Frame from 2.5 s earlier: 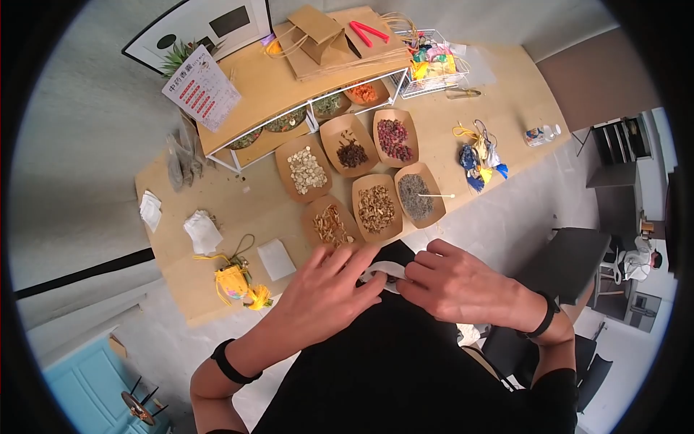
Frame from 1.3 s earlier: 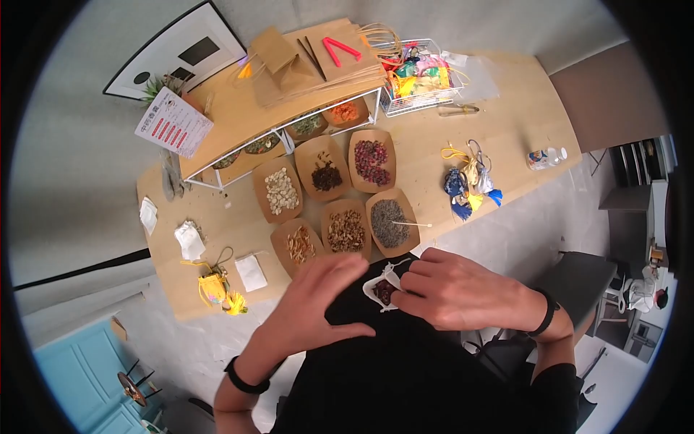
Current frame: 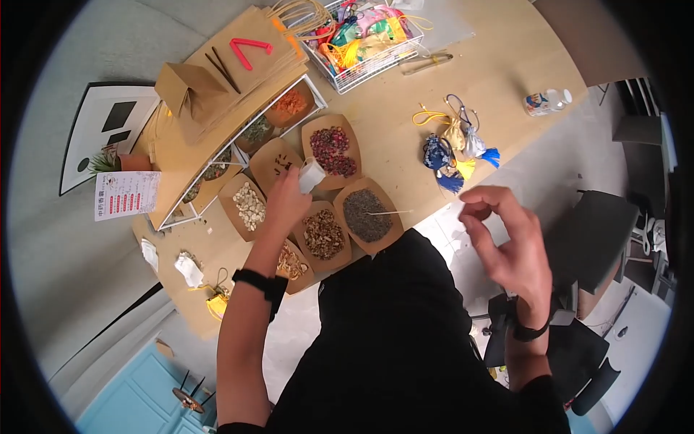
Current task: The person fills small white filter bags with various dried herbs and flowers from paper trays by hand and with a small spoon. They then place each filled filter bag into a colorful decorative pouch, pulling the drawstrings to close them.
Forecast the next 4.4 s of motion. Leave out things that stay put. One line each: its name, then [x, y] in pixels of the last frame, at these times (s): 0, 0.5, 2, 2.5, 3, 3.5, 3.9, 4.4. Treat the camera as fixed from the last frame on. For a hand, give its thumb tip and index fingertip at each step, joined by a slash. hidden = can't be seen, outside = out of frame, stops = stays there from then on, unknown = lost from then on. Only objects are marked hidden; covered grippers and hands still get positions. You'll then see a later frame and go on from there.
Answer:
white filter bag: [311, 175] [314, 159] [311, 179] [338, 277] [347, 276] [300, 310] [282, 330] [268, 336]
left hand: [306, 193]/[299, 176] [314, 168]/[306, 146] [317, 187]/[302, 169] [354, 285]/[356, 238] [348, 323]/[347, 245] [267, 334]/[277, 325] [252, 354]/[260, 347] [237, 342]/[242, 340]
right hand: [470, 226]/[470, 201] [484, 217]/[483, 208] [469, 213]/[469, 206] [433, 239]/[426, 215] [374, 289]/[375, 276] [287, 335]/[287, 321] [262, 357]/[265, 350] [263, 345]/[264, 336]

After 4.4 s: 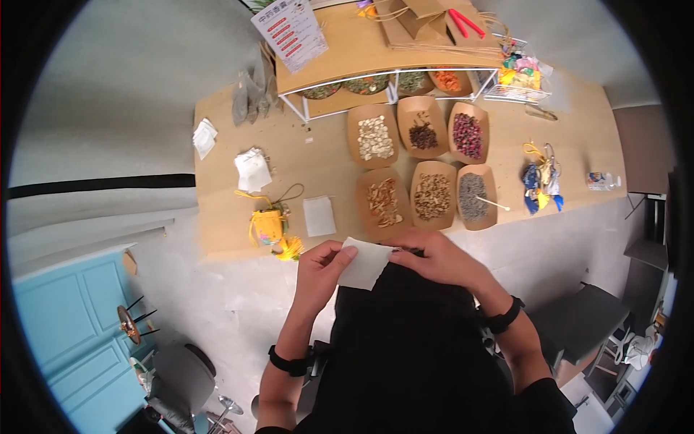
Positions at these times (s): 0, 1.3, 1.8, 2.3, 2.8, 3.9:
white filter bag: [363, 264] [318, 216] stops
light blue pouch with blue tassel: [553, 182] [553, 182] [553, 182] [553, 182] [554, 176] [525, 236]
left hand: [348, 249]/[351, 251] [316, 219]/[298, 203] [344, 222]/[325, 199] [355, 256]/[352, 262] [386, 269]/[385, 282] [521, 245]/[525, 222]
right hand: [397, 258]/[396, 250] [462, 275]/[464, 271] [484, 288]/[482, 285] [549, 226]/[544, 227] [550, 182]/[557, 182] [559, 224]/[567, 203]

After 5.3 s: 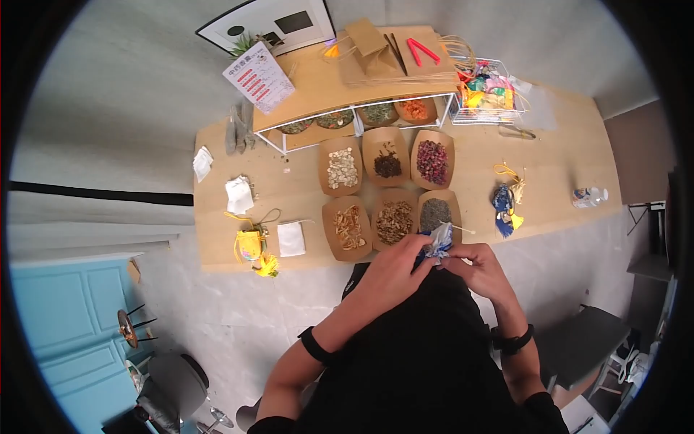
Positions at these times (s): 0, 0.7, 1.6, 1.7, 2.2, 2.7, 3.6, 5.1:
light blue pouch with blue tassel: [438, 243] [440, 233] [426, 219] [428, 222] [419, 237] [418, 248] [408, 289] [397, 245]
left hand: [433, 264]/[429, 241] [432, 259]/[431, 253] [412, 229]/[410, 206] [415, 233]/[414, 211] [409, 238]/[408, 225] [403, 249]/[402, 236] [417, 314]/[431, 271] [402, 273]/[410, 252]
right hand: [446, 263]/[441, 262] [445, 256]/[448, 254] [440, 237]/[443, 237] [440, 236]/[446, 228] [433, 244]/[431, 225] [433, 250]/[429, 234] [431, 296]/[431, 276] [448, 270]/[447, 262]

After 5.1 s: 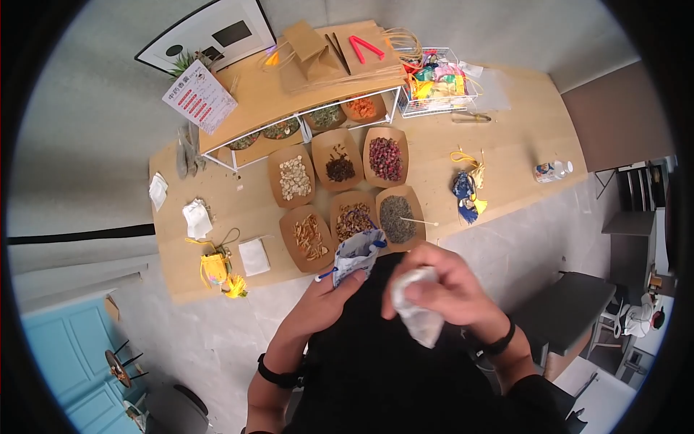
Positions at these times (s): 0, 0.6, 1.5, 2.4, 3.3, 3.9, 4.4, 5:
light blue pouch with blue tassel: [356, 255] [252, 287] [207, 276] [215, 276] [182, 243] [205, 254] stops
white filter bag: [418, 307] [425, 243] [397, 262] [394, 268] [401, 269] [403, 280] [380, 271] [353, 257]
left hand: [365, 284]/[370, 260] [251, 286]/[257, 280] [211, 274]/[192, 273] [224, 288]/[207, 266] [184, 253]/[168, 229] [223, 252]/[200, 250] [217, 249]/[196, 245] [346, 262]/[348, 248]
right hand: [408, 281]/[406, 272] [420, 218]/[420, 225] [395, 240]/[393, 246] [391, 249]/[389, 255] [399, 250]/[397, 254] [401, 261]/[400, 265] [386, 247]/[387, 245] [373, 246]/[372, 244]

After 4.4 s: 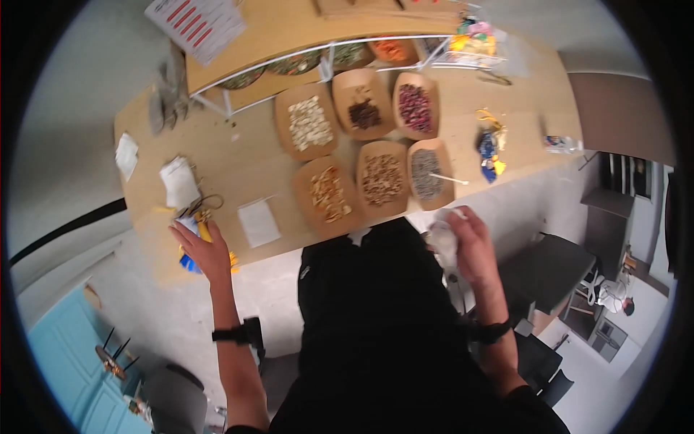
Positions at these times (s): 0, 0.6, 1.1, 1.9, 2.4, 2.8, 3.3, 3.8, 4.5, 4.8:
white filter bag: [442, 241] [443, 232] [493, 235] [507, 240] [507, 245] [505, 237] [495, 247] [496, 250] [470, 264] [454, 275]
left hand: [213, 221]/[184, 220] [430, 237]/[429, 219] [481, 230]/[475, 222] [502, 275]/[515, 251] [498, 262]/[507, 253] [487, 259]/[497, 248] [468, 273]/[479, 259] [465, 285]/[461, 199] [467, 278]/[466, 238] [446, 286]/[449, 254]
right hand: [453, 214]/[448, 210] [474, 220]/[469, 217] [518, 243]/[523, 223] [520, 265]/[521, 255] [529, 271]/[529, 261] [527, 265]/[527, 256] [520, 267]/[518, 258] [514, 287]/[517, 274] [497, 300]/[505, 285] [490, 303]/[490, 288]

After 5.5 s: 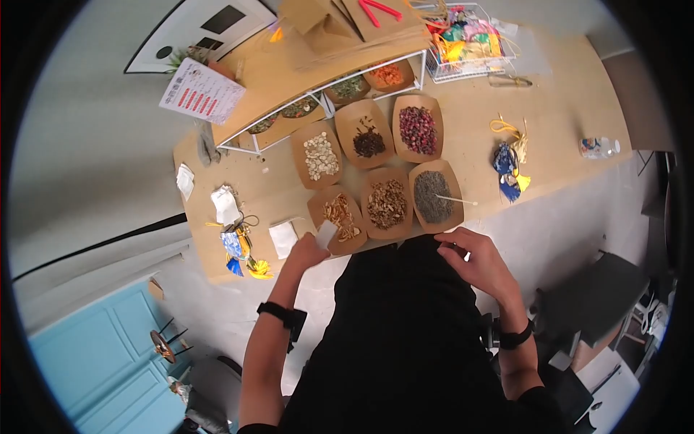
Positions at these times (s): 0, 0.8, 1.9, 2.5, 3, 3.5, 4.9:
left hand: [327, 253]/[312, 241] [334, 237]/[325, 243] [329, 232]/[327, 238] [315, 229]/[318, 236] [316, 233]/[317, 234] [310, 231]/[314, 235] [312, 245]/[318, 256]
right hand: [443, 252]/[441, 239] [476, 241]/[476, 230] [478, 251]/[478, 242] [466, 252]/[467, 243] [438, 250]/[439, 241] [389, 243]/[388, 235] [333, 237]/[331, 237]

